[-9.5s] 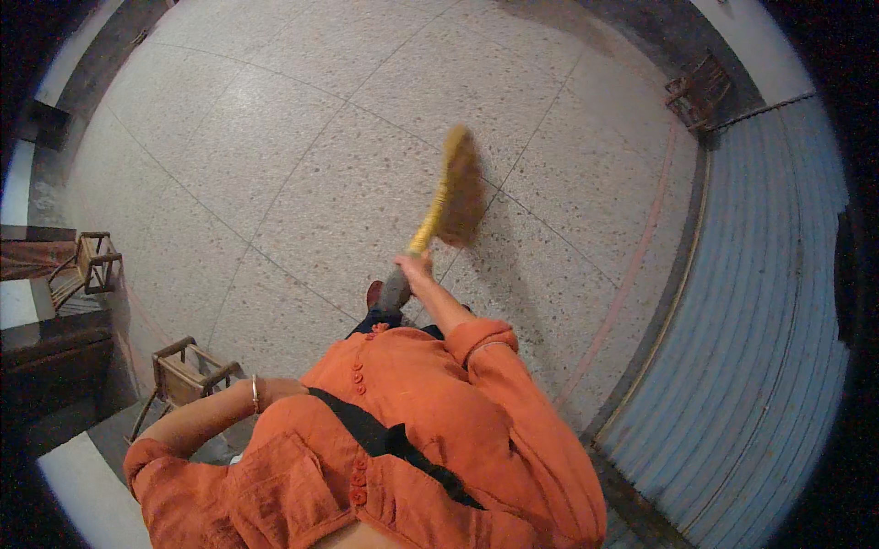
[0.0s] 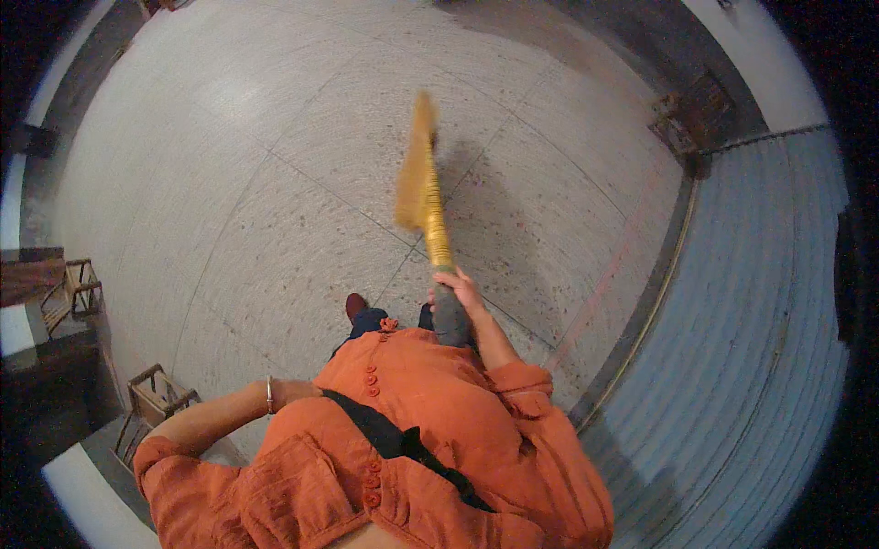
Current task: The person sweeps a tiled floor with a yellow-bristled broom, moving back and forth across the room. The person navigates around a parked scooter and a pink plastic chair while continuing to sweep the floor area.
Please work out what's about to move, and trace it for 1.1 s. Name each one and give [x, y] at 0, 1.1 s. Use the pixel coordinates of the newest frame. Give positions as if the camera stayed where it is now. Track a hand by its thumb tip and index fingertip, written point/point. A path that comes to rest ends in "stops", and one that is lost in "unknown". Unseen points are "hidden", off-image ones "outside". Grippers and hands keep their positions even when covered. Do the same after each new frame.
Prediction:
yellow straw broom: [434, 222] [453, 228]
right hand: [438, 276]/[439, 266] [414, 267]/[430, 260]

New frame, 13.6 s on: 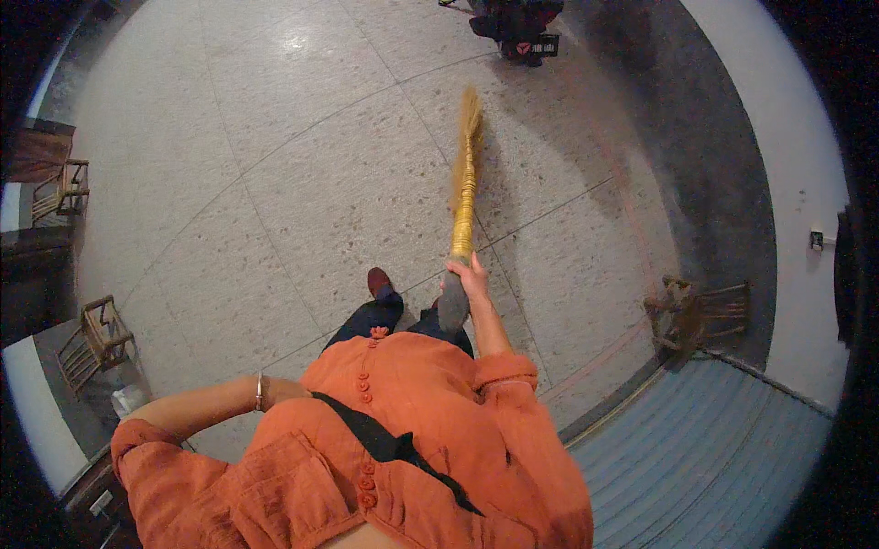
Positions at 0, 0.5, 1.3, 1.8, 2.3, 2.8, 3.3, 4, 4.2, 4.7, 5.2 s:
yellow straw broom: [464, 213] [587, 197] [443, 127] [488, 129] [459, 153] [358, 162] [506, 155] [363, 152] [323, 180] [331, 235] [362, 88]
left hand: [302, 425]/[309, 421] [375, 408]/[380, 402] [404, 428]/[405, 422] [405, 400]/[405, 393] [406, 419]/[406, 412] [397, 415]/[398, 408] [395, 404]/[391, 395] [374, 426]/[373, 416] [367, 429]/[366, 421] [405, 389]/[402, 389] [453, 340]/[447, 348]
right hand: [450, 264]/[472, 250] [562, 217]/[563, 220] [435, 169]/[445, 160] [498, 178]/[499, 167] [437, 193]/[445, 192] [384, 201]/[382, 190] [497, 190]/[501, 188] [438, 202]/[436, 207] [411, 232]/[412, 229] [399, 221]/[403, 214] [412, 106]/[415, 102]

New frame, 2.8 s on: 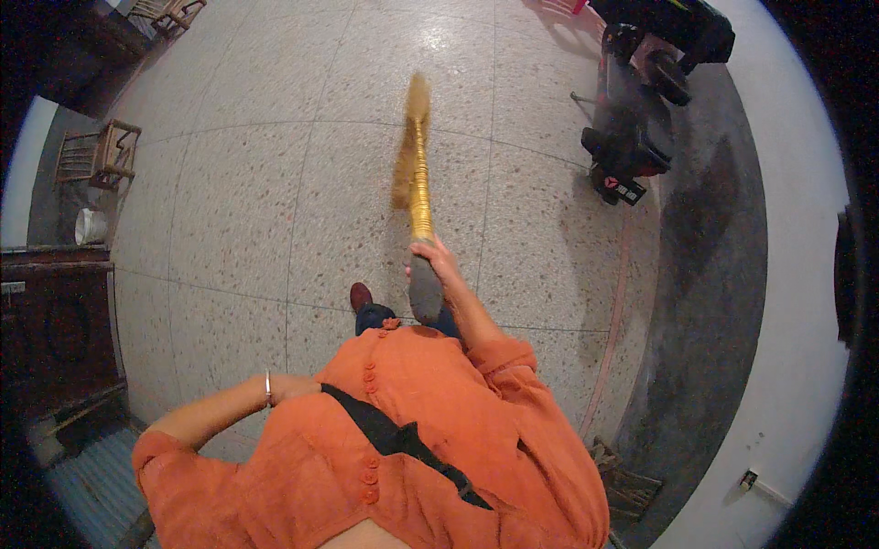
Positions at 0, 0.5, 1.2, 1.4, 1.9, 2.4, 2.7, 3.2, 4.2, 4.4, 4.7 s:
yellow straw broom: [419, 199] [536, 271] [429, 198] [381, 196] [354, 239] [464, 135] [398, 146] [327, 240] [400, 226] [414, 238] [458, 167]
left hand: [313, 421]/[316, 414] [316, 411]/[317, 401] [289, 417]/[292, 408] [282, 416]/[283, 408] [332, 406]/[329, 403] [396, 395]/[387, 396] [399, 400]/[393, 402] [406, 404]/[403, 405] [386, 396]/[385, 397] [388, 402]/[388, 402] [397, 407]/[398, 405]
right hand: [416, 247]/[421, 235] [509, 294]/[513, 294] [459, 283]/[454, 283] [421, 290]/[423, 286] [416, 269]/[423, 264] [492, 180]/[496, 178] [431, 189]/[436, 188] [372, 248]/[378, 247] [447, 258]/[443, 252] [467, 262]/[462, 258] [498, 207]/[496, 200]

